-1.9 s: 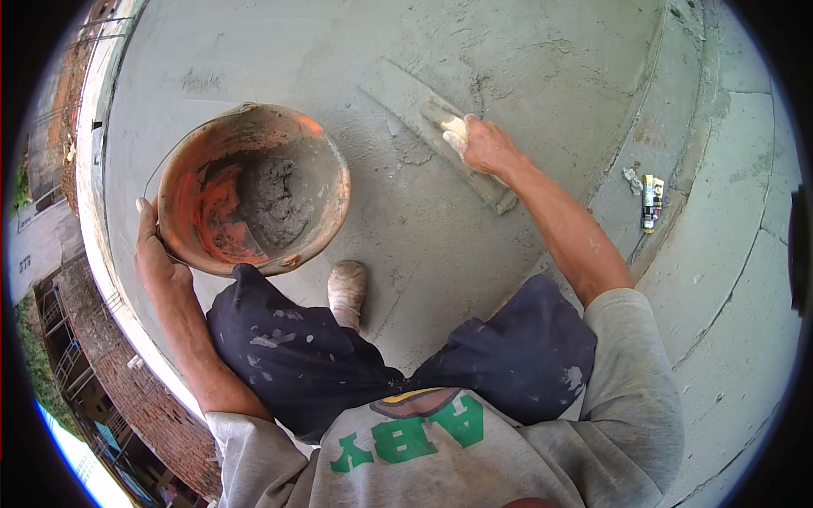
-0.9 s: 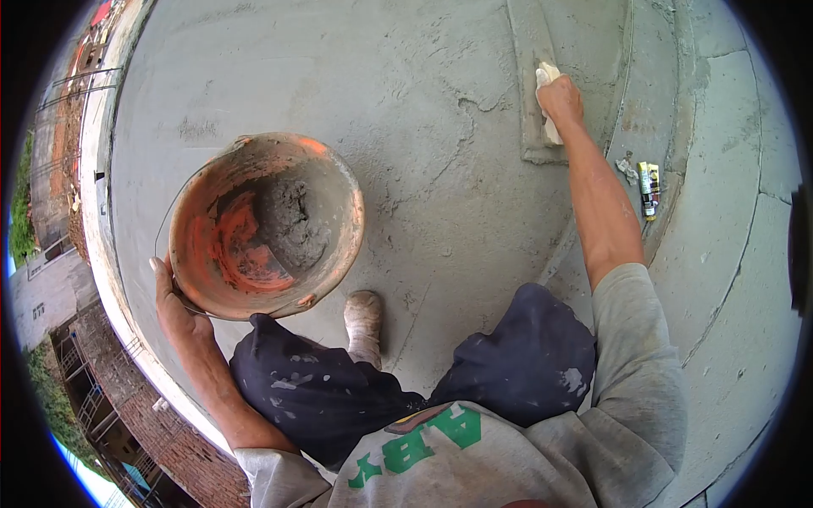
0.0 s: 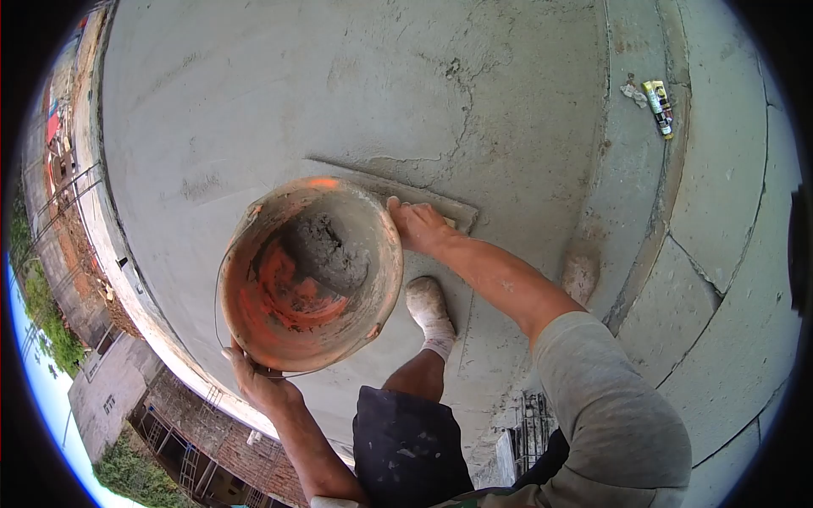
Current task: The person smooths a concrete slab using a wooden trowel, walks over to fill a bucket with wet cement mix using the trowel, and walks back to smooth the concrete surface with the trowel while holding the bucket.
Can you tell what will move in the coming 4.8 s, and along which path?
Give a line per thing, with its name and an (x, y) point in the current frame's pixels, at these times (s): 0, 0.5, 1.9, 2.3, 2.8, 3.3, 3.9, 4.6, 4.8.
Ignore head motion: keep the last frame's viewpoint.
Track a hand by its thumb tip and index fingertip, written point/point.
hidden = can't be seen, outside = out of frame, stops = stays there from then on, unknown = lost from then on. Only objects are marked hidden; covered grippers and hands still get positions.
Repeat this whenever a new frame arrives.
orange cement-stained bucket: (311, 274) (331, 296) (328, 319) (331, 315) (337, 328) (340, 335) (283, 320) outside outside
long trowel with wooden handle: (396, 197) (491, 108) (379, 217) (460, 95) (391, 95) (383, 209) (526, 172) (657, 409) (648, 431)
left hand: (224, 353)/(236, 329) (242, 338)/(261, 327) (267, 357)/(285, 354) (266, 360)/(287, 357) (286, 377)/(307, 374) (292, 375)/(312, 373) (234, 371)/(260, 363) outside outside
right hand: (400, 223)/(400, 209) (484, 115)/(507, 112) (399, 224)/(395, 216) (475, 112)/(491, 97) (379, 87)/(396, 88) (407, 211)/(400, 200) (543, 214)/(570, 188) (647, 432)/(655, 411) (645, 444)/(651, 424)

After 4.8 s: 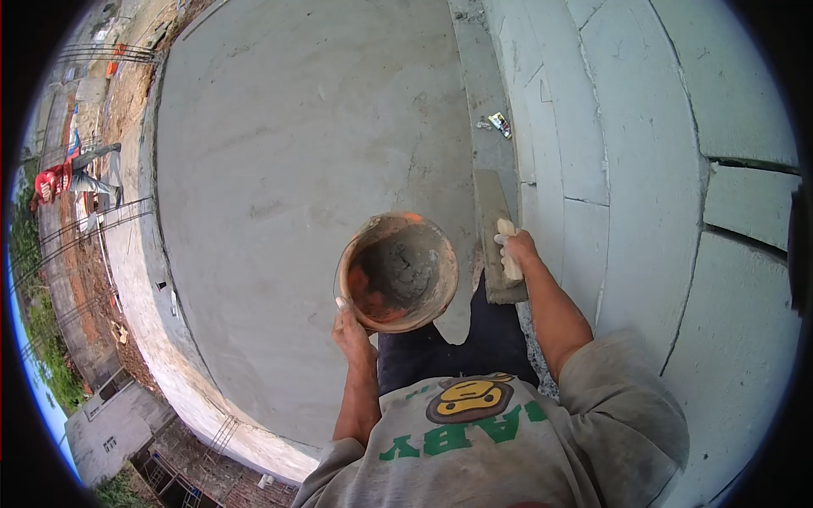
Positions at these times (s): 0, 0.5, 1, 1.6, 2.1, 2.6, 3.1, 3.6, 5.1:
orange cement-stained bucket: (398, 272) (389, 310) (319, 344) (328, 307) (369, 278) (389, 290) (381, 286) stops
long trowel with wooden handle: (499, 237) (497, 262) (394, 313) (405, 313) (441, 213) (409, 196) (430, 175) (394, 237) (395, 222)
left hand: (338, 300)/(356, 298) (342, 328)/(359, 328) (296, 344)/(300, 340) (285, 325)/(293, 316) (338, 298)/(343, 293) (360, 306)/(367, 307) stops
right hand: (498, 240)/(504, 239) (492, 268)/(501, 270) (412, 331)/(415, 322) (419, 330)/(442, 317) (438, 227)/(449, 219) (411, 208)/(423, 206) (431, 179)/(437, 182) (403, 248)/(410, 239) (403, 237)/(411, 229)

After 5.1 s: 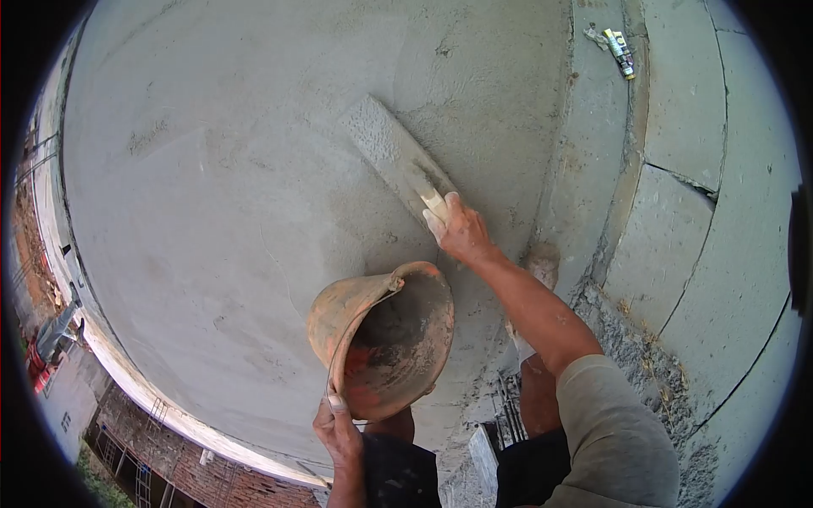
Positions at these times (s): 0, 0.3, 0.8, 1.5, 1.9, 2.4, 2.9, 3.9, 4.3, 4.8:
orange cement-stained bucket: (382, 338) (394, 331) (387, 340) (358, 352) (317, 372) (345, 431) (379, 437) (307, 438) (289, 453) (290, 412)
long trowel with wooden handle: (417, 180) (459, 83) (516, 122) (412, 253) (443, 274) (646, 363) (561, 360) (425, 384) (383, 415) (394, 387)
left hand: (333, 397)/(338, 381) (353, 387)/(353, 372) (341, 393)/(343, 375) (286, 414)/(297, 395) (253, 428)/(267, 406) (264, 479)/(273, 444) (313, 485)/(316, 452) (287, 443)/(291, 422) (260, 453)/(267, 440) (249, 446)/(255, 426)
right hand: (431, 218)/(449, 204) (463, 111)/(481, 102) (518, 141)/(535, 148) (438, 288)/(442, 271) (456, 307)/(469, 293) (650, 358)/(652, 339) (555, 374)/(560, 357) (416, 403)/(418, 390) (388, 431)/(405, 412) (410, 415)/(429, 399)

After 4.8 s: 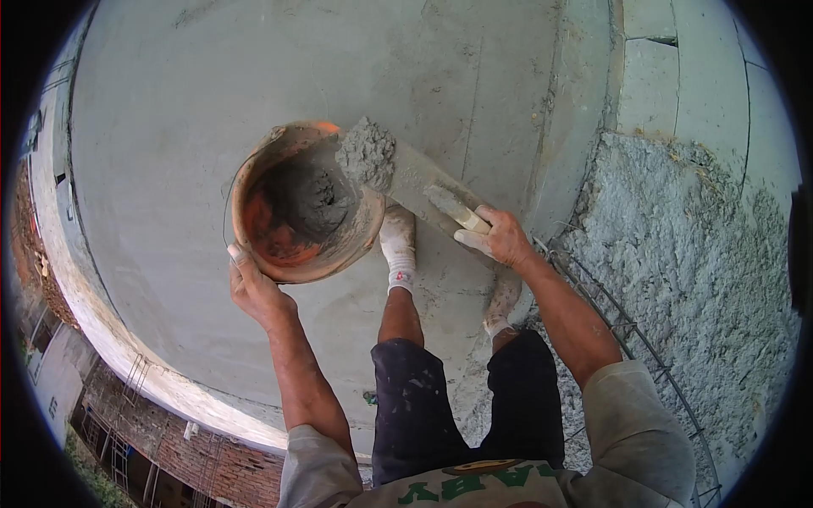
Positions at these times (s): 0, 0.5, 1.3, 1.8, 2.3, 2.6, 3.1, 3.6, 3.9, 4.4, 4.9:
orange cement-stained bucket: (307, 203) (330, 242) (339, 182) (321, 194) (323, 241) (337, 254) (327, 262) (316, 268) (311, 273) stops
long trowel with wooden handle: (438, 199) (507, 167) (408, 181) (444, 124) (502, 78) (473, 60) (460, 81) (496, 47) (496, 33) (446, 59) (413, 131)
left hand: (232, 249)/(248, 237) (256, 280)/(274, 269) (293, 163)/(299, 167) (250, 248)/(256, 229) (258, 288)/(265, 273) (272, 291)/(282, 279) (260, 304)/(273, 292) (252, 311)/(265, 298) (249, 311)/(262, 301) (245, 312)/(257, 302) (244, 313)/(253, 303)
right hand: (458, 236)/(477, 225) (497, 200)/(517, 196) (445, 190)/(441, 179) (473, 153)/(476, 139) (500, 99)/(516, 98) (479, 67)/(495, 65) (467, 82)/(477, 86) (499, 47)/(509, 51) (502, 26)/(501, 32) (448, 55)/(463, 54) (430, 151)/(439, 134)

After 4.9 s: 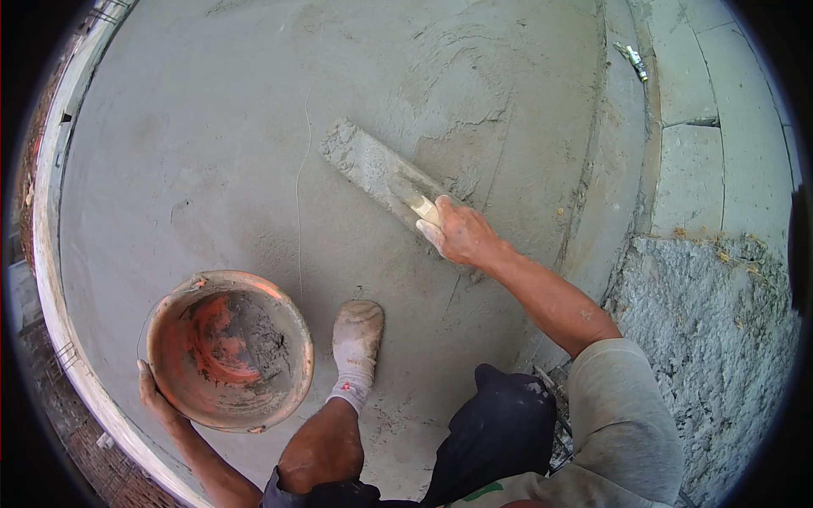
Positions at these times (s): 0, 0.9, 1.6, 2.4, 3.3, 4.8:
long trowel with wooden handle: (409, 198) (495, 90) (467, 83) (475, 88) (486, 89) (436, 226)
right hand: (426, 231)/(442, 211) (492, 90)/(501, 102) (470, 86)/(481, 83) (476, 82)/(484, 90) (484, 82)/(493, 92) (451, 253)/(469, 231)

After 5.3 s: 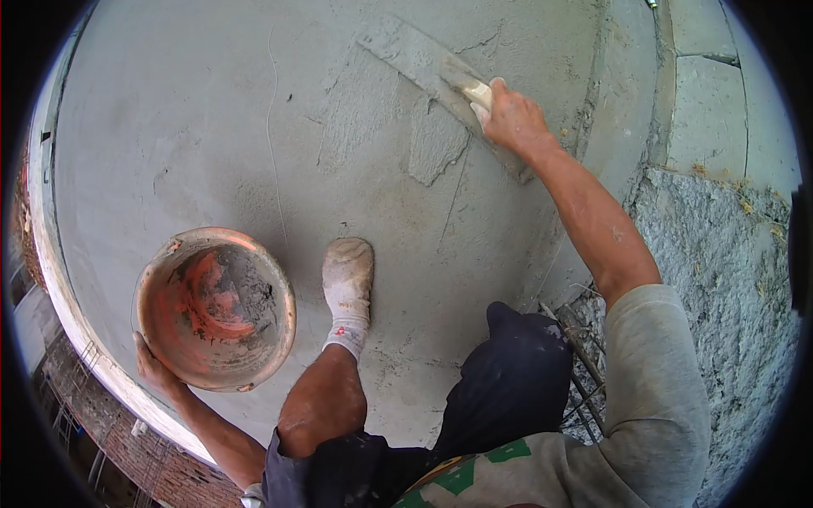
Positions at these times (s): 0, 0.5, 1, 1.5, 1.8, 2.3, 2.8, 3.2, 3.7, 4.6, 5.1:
orange cement-stained bucket: (215, 309) (218, 312) (234, 311) (223, 322) (203, 348) (206, 369) (232, 350) (224, 338) (231, 321) stops
long trowel with wooden handle: (457, 91) (493, 67) (410, 227) (411, 304) (329, 363) (321, 353) (323, 369) (463, 305) (417, 225) (406, 208) (337, 201)
left hand: (135, 336)/(145, 330) (138, 344)/(149, 339) (149, 355)/(166, 350) (157, 371)/(171, 361) (154, 364)/(178, 369) (172, 374)/(198, 377) (161, 372)/(190, 359) (147, 363)/(174, 349) (147, 361)/(168, 349) (154, 362)/(173, 353) (154, 365)/(176, 360)
right hand: (485, 112)/(496, 96) (478, 53)/(492, 55) (434, 259)/(441, 240) (417, 345)/(441, 326) (378, 415)/(382, 401) (341, 381)/(342, 365) (355, 407)/(364, 386) (439, 349)/(461, 341) (431, 262)/(449, 254) (422, 240)/(443, 225) (366, 231)/(370, 216)

